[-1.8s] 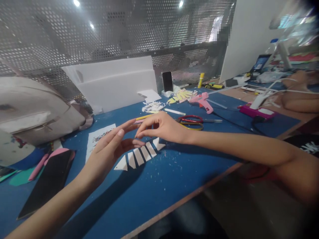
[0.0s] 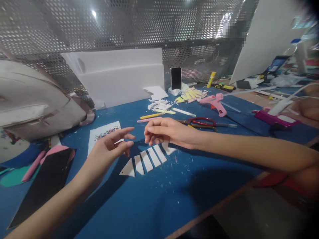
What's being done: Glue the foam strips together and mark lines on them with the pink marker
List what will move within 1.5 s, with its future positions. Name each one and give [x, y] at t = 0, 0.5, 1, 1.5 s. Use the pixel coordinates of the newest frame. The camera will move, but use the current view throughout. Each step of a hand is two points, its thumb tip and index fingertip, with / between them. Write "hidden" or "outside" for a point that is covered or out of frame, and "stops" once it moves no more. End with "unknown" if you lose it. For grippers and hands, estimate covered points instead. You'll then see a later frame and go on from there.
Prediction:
left hand: [134, 141]/[134, 129] [121, 141]/[119, 142] [125, 164]/[125, 163] [119, 172]/[126, 167]
right hand: [147, 129]/[147, 135] [154, 134]/[152, 140] [168, 139]/[169, 139] [170, 142]/[170, 144]

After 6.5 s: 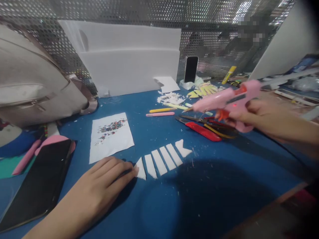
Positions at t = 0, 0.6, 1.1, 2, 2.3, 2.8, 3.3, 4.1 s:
light pink hot glue gun: [230, 103] [164, 141] [160, 144] [161, 143] [162, 144] [161, 142] [163, 144] [162, 140]
right hand: [223, 113]/[234, 124] [169, 155]/[173, 156] [166, 154]/[177, 157] [166, 153]/[178, 156] [165, 154]/[177, 156] [165, 154]/[177, 156] [167, 155]/[177, 156] [165, 153]/[169, 152]

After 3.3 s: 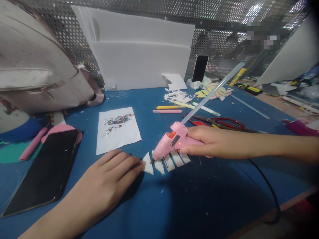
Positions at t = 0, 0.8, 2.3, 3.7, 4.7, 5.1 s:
light pink hot glue gun: [174, 140] [174, 136] hidden [185, 112] [174, 112] [173, 113]
right hand: [180, 150]/[187, 153] [178, 148]/[180, 149] unknown

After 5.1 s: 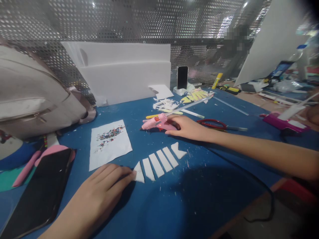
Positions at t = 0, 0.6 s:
right hand: [166, 133]/[162, 123] [167, 188]/[167, 188]

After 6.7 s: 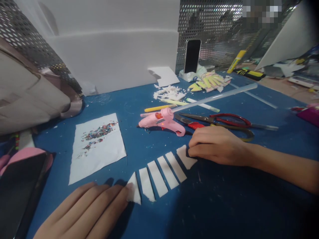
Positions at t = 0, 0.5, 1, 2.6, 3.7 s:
light pink hot glue gun: [161, 121] [161, 121] [161, 121] [160, 117] [167, 154]
right hand: [194, 154]/[190, 156] [194, 155]/[191, 156] [196, 156]/[191, 156] [163, 121]/[161, 124] [175, 166]/[168, 168]

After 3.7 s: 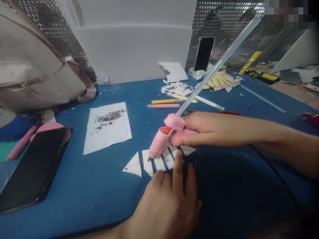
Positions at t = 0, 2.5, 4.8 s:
right hand: [174, 143]/[168, 147] [169, 140]/[178, 144] unknown

